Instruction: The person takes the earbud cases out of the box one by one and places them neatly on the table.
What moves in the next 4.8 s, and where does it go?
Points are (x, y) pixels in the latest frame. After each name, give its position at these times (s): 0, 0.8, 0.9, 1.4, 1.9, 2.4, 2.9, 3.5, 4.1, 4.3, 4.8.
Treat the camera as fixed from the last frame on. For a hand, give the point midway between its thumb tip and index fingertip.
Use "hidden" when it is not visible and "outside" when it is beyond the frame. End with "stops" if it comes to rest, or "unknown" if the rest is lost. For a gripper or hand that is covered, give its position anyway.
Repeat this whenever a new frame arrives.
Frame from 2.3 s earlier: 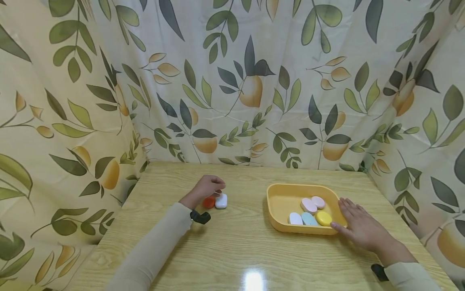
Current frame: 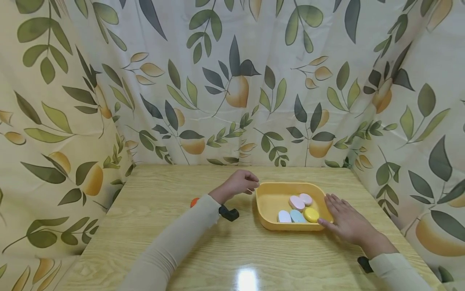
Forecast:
left hand: (267, 183) (277, 187) (278, 187) (283, 187) (291, 188) (296, 191) (299, 194) (301, 201) (302, 204) (302, 205) (305, 206)

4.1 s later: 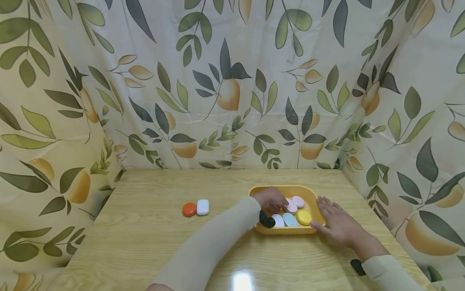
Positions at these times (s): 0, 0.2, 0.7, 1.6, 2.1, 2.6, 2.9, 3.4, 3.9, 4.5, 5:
pink oval earbud case: (290, 205) (290, 205) (290, 205) (292, 207) (293, 207) (294, 208) (295, 207) (295, 204) (290, 203) (284, 199) (277, 197)
left hand: (294, 206) (295, 208) (298, 208) (301, 211) (300, 210) (301, 207) (302, 206) (303, 204) (297, 203) (290, 199) (284, 195)

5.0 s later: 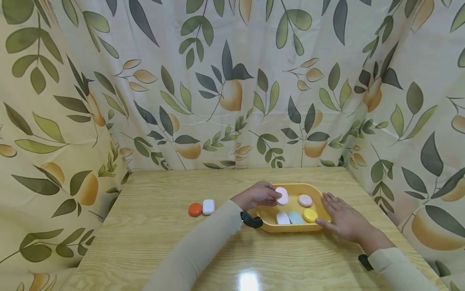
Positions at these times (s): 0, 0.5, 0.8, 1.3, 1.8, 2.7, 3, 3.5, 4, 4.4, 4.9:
pink oval earbud case: (281, 196) (277, 195) (276, 194) (272, 194) (267, 193) (250, 195) (245, 195) (236, 194) (229, 195) (228, 195) (220, 194)
left hand: (288, 194) (284, 193) (283, 192) (279, 192) (274, 191) (257, 193) (252, 193) (244, 193) (238, 193) (236, 193) (227, 193)

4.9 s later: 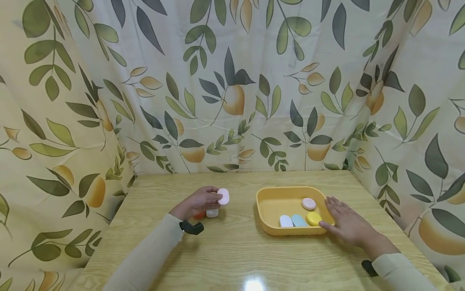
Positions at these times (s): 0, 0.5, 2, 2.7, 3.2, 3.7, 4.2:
pink oval earbud case: (223, 196) (209, 197) (185, 206) (185, 209) stops
left hand: (230, 195) (217, 195) (193, 202) stops

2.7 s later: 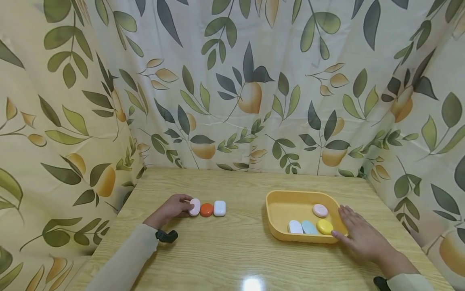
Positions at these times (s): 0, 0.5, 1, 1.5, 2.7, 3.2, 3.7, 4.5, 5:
left hand: (202, 203) (202, 202) (201, 203) (201, 203) (211, 190) (226, 190) (243, 189) (268, 191) (277, 190)

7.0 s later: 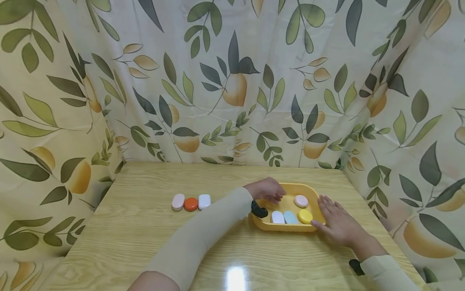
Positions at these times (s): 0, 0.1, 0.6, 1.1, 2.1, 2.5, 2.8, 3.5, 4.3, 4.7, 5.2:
pink round earbud case: (301, 201) (301, 201) (301, 201) (301, 201) (301, 201) (305, 203) (306, 203) (305, 202) (298, 198) (293, 195) (287, 194)
left hand: (293, 195) (294, 195) (298, 200) (303, 200) (314, 199) (315, 200) (315, 203) (311, 202) (304, 199) (299, 195) (293, 192)

